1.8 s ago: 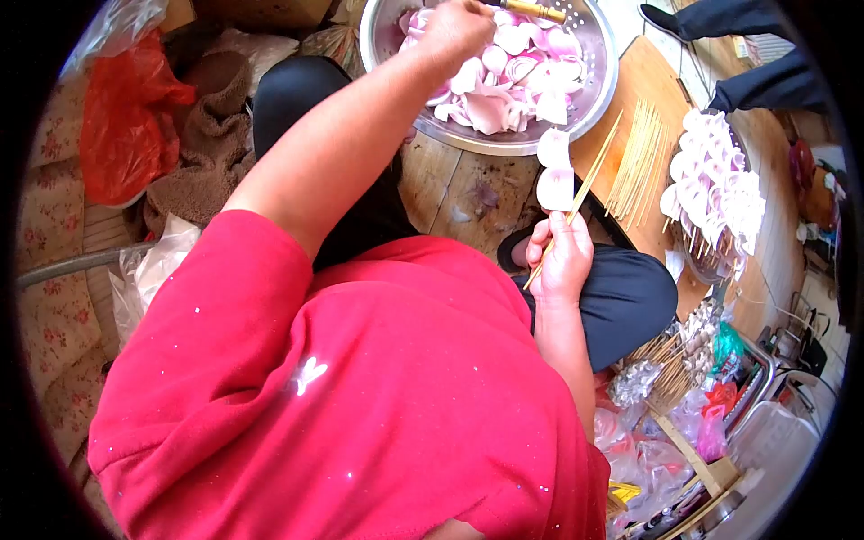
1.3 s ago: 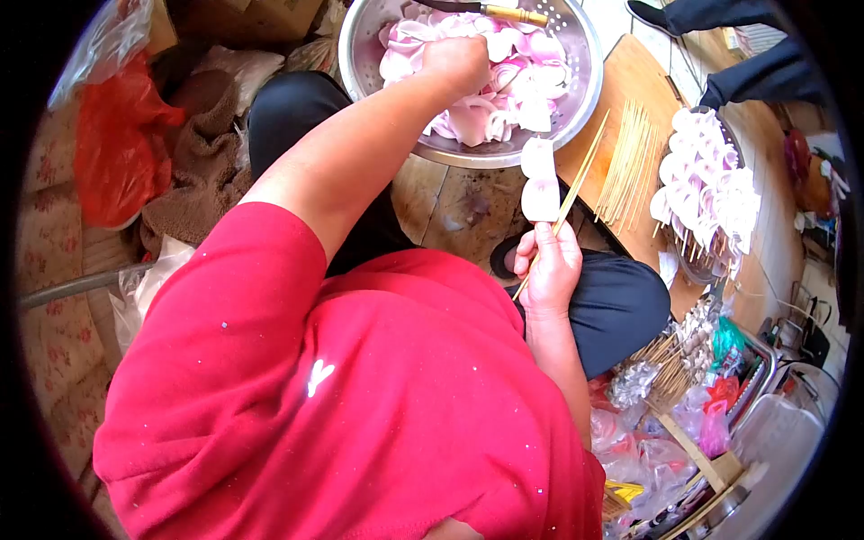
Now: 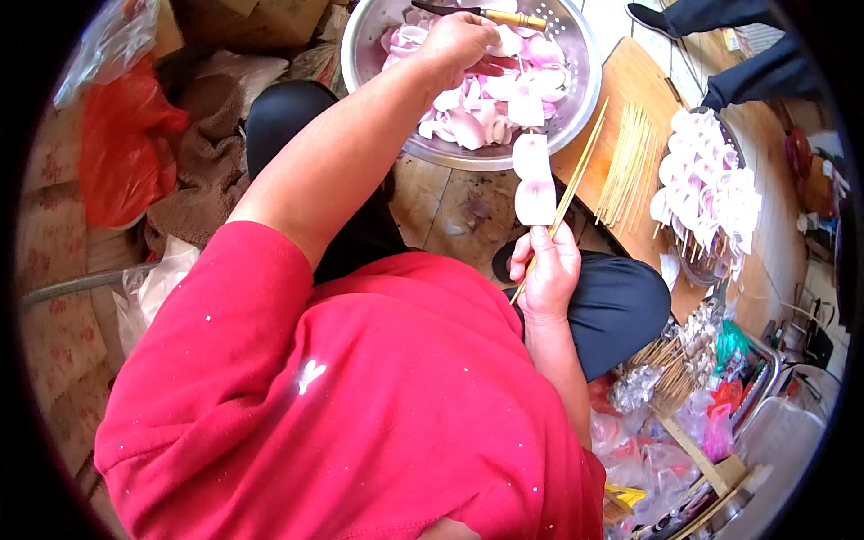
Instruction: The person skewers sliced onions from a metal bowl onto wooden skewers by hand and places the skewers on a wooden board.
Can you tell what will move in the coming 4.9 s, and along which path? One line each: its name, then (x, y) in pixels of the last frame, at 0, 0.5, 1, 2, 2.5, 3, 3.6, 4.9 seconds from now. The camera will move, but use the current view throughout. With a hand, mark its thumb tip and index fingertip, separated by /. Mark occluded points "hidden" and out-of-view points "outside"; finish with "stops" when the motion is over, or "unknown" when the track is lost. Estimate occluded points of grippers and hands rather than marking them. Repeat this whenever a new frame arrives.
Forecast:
wooden skewer for onion slices: (533, 175) (517, 188) (515, 185) (518, 187) (512, 181) (563, 181) (717, 208) hidden
bare wooden skewers: (564, 202) (553, 212) (547, 214) (554, 213) (538, 217) (583, 233) (708, 254) (606, 232)
onion slice: (527, 108) (505, 118) (508, 117) (509, 123) (510, 130) (564, 141) hidden hidden
onion slice: (505, 42) (492, 46) (505, 70) (512, 88) (513, 95) (566, 112) hidden hidden
left hand: (499, 40)/(498, 34) (490, 46)/(486, 35) (502, 69)/(499, 57) (503, 92)/(501, 84) (507, 96)/(504, 82) (504, 101)/(496, 91) (466, 168)/(476, 156) (530, 152)/(528, 132)
right hand: (540, 223)/(531, 220) (528, 234)/(519, 232) (523, 232)/(516, 231) (523, 231)/(517, 227) (521, 227)/(510, 225) (567, 243)/(558, 239) (714, 237)/(705, 226) (589, 241)/(578, 226)

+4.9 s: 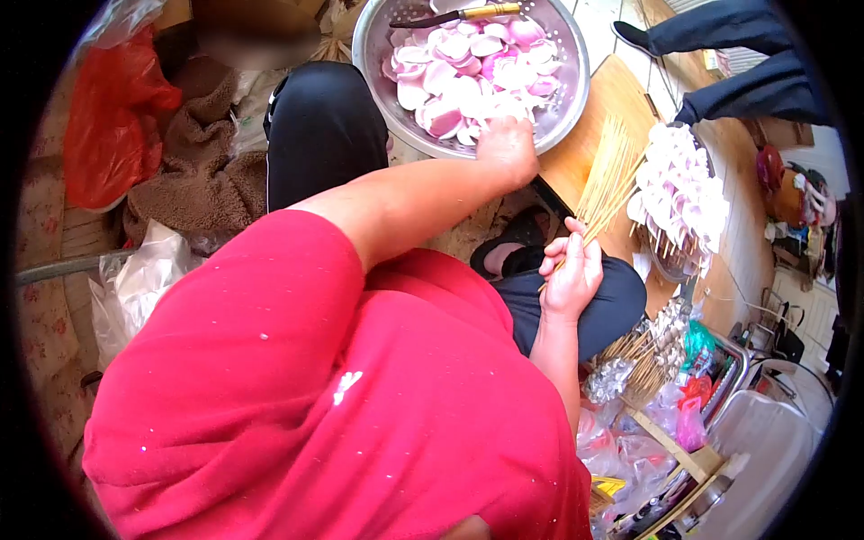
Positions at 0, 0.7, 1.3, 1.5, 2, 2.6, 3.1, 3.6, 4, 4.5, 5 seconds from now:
wooden skewer for onion slices: hidden hidden (534, 178) (537, 180) (495, 177) (488, 180) (488, 184) (497, 184) (494, 184) (529, 171) (535, 175)
bare wooden skewers: (594, 227) (559, 207) (535, 198) (539, 200) (507, 197) (512, 203) (514, 207) (517, 207) (514, 204) (543, 200) (550, 206)
square onion slice: hidden hidden hidden hidden (470, 81) (460, 78) (473, 99) (495, 143) (487, 151) (526, 186) (532, 193)
left hand: (523, 154)/(521, 135) (445, 70)/(443, 64) (455, 84)/(461, 76) (480, 94)/(482, 87) (466, 82)/(466, 76) (458, 81)/(454, 70) (470, 103)/(471, 86) (495, 144)/(491, 133) (487, 146)/(483, 140) (491, 116)/(489, 107) (521, 78)/(508, 79)
right hand: (579, 234)/(569, 221) (542, 221)/(530, 210) (520, 217)/(506, 210) (522, 218)/(509, 212) (494, 222)/(481, 216) (491, 225)/(480, 217) (492, 227)/(479, 221) (496, 219)/(483, 211) (504, 213)/(490, 212) (528, 207)/(518, 207) (536, 214)/(525, 214)

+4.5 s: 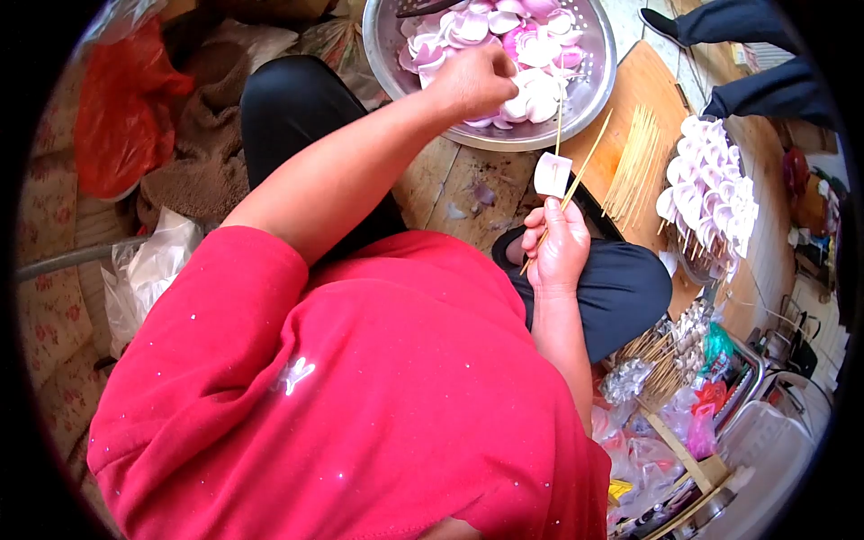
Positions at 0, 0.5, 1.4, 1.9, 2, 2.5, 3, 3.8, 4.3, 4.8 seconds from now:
wooden skewer for onion slices: (555, 159) (562, 164) (524, 164) (516, 162) (516, 165) (519, 164) (533, 162) (539, 155) (526, 160) (520, 161)
bare wooden skewers: (570, 192) (577, 198) (550, 196) (546, 196) (548, 196) (550, 198) (557, 193) (564, 188) (554, 193) (550, 193)
square onion slice: (552, 175) (558, 183) (525, 187) (519, 191) (519, 193) (522, 194) (532, 186) (538, 181) (528, 190) (523, 191)
onion slice: hidden hidden (501, 45) (485, 38) (489, 44) (507, 71) (532, 149) (539, 144) (525, 150) (518, 151)
left hand: (515, 99)/(513, 90) (547, 60)/(533, 61) (497, 43)/(493, 35) (484, 40)/(484, 30) (487, 45)/(487, 32) (502, 75)/(502, 57) (530, 151)/(530, 136) (490, 39)/(484, 29) (498, 50)/(495, 32) (492, 44)/(490, 35)
right hand: (554, 199)/(543, 198) (561, 207)/(550, 206) (534, 210)/(522, 210) (528, 213)/(516, 215) (529, 215)/(517, 216) (530, 216)/(519, 216) (538, 205)/(529, 203) (546, 201)/(534, 202) (533, 212)/(522, 212) (530, 212)/(519, 211)

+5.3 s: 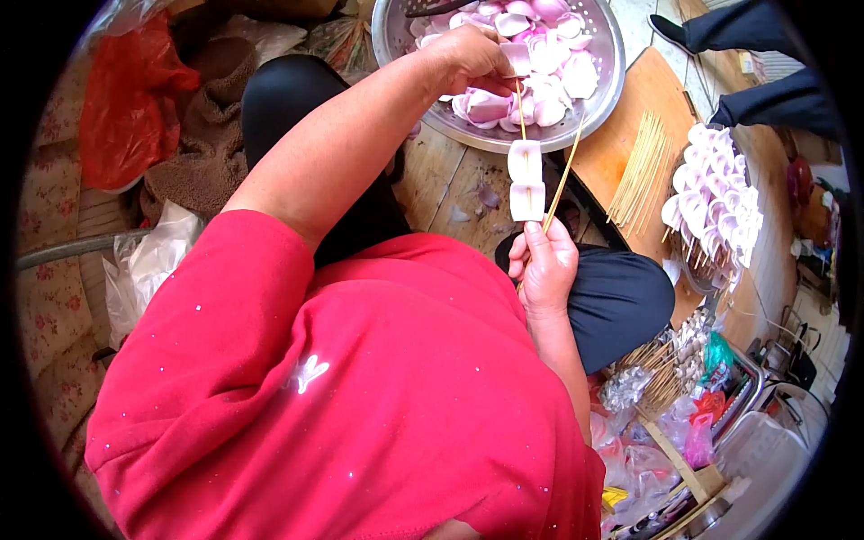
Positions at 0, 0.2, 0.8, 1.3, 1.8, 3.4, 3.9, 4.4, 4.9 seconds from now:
wooden skewer for onion slices: (525, 170) (525, 172) (529, 171) (539, 162) (543, 157) (526, 165) stops
square onion slice: (527, 201) (526, 202) (529, 201) (538, 192) (543, 190) (529, 202) stops
onion slice: (525, 162) (525, 162) (528, 161) (539, 154) (544, 155) (526, 161) stops
pink onion slice: (514, 59) (515, 64) (530, 106) (536, 117) (543, 119) (520, 118) (523, 120) stops
onion slice: hidden hidden hidden hidden hidden (507, 42) (511, 46) (526, 70) (529, 89)
left hand: (516, 69)/(515, 58) (518, 74)/(515, 61) (528, 117)/(531, 114) (522, 97)/(521, 85) (465, 28)/(460, 19) (503, 43)/(501, 30) (506, 46)/(508, 34) (520, 73)/(520, 55) (524, 87)/(523, 75)

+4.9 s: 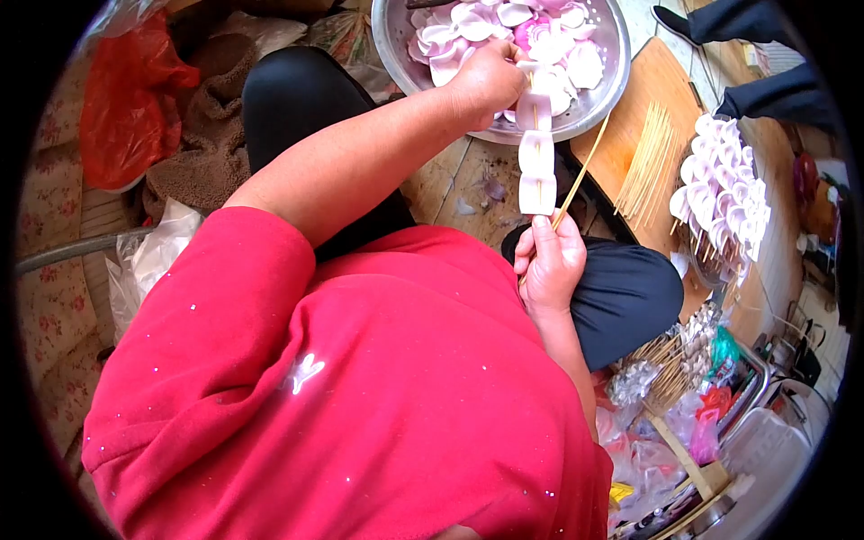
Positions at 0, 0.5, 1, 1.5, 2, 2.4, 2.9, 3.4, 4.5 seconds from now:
wooden skewer for onion slices: (536, 155) (546, 150) (743, 214) (749, 228) hidden hidden hidden hidden hidden
wooden skewer for onion slices: hidden hidden hidden hidden hidden (564, 157) (542, 145) (534, 151) (541, 153)
bare wooden skewers: (568, 198) (572, 198) (713, 273) (673, 235) (622, 196) (576, 166) (559, 162) (552, 175) (552, 181)
oval onion slice: hidden hidden hidden hidden hidden hidden (513, 34) (522, 66) (539, 150)
left hand: (529, 76)/(527, 64) (540, 76)/(532, 66) (507, 54)/(501, 42) (505, 58)/(501, 47) (467, 25)/(468, 17) (471, 32)/(467, 15) (511, 44)/(508, 31) (516, 69)/(521, 67) (536, 156)/(538, 151)
right hand: (542, 216)/(534, 216) (553, 211)/(542, 210) (736, 250)/(726, 237) (743, 253)/(730, 245) (714, 237)/(702, 217) (569, 188)/(551, 180) (548, 185)/(534, 180) (538, 192)/(523, 186) (543, 181)/(529, 178)

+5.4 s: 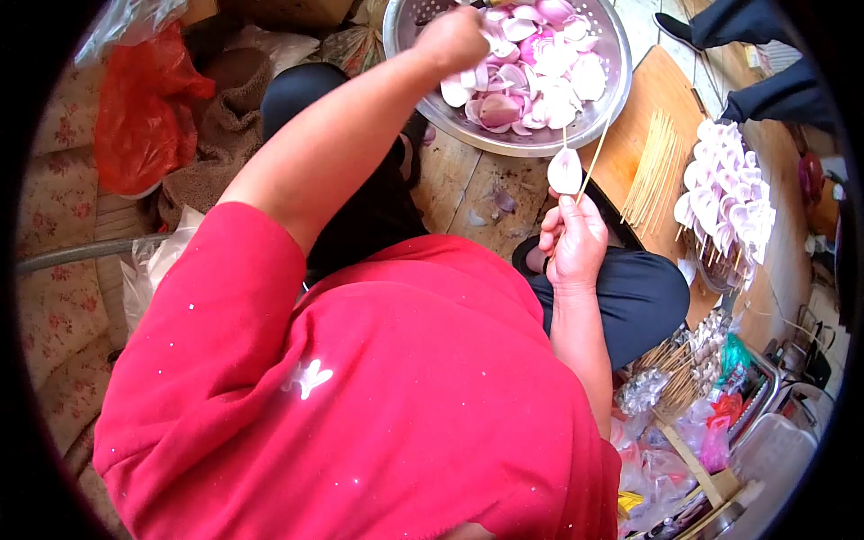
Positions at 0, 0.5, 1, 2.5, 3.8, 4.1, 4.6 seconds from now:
wooden skewer for onion slices: (564, 162) (563, 165) (554, 166) (539, 165) stops
bare wooden skewers: (583, 186) (581, 190) (574, 191) stops
oval onion slice: (564, 171) (562, 173) (555, 176) (541, 182) stops
onion slice: hidden hidden hidden (501, 30) (514, 55) (510, 58) (533, 114)
left hand: (483, 51)/(482, 33) (497, 75)/(504, 64) (482, 69)/(479, 55) (489, 32)/(496, 33) (506, 60)/(516, 66) (504, 58)/(508, 60) (532, 116)/(535, 113)
right hand: (569, 195)/(555, 192) (566, 197)/(553, 194) (560, 200)/(547, 199) (546, 207)/(537, 208) (552, 207)/(537, 207) (553, 208)/(537, 208) (547, 206)/(536, 204)

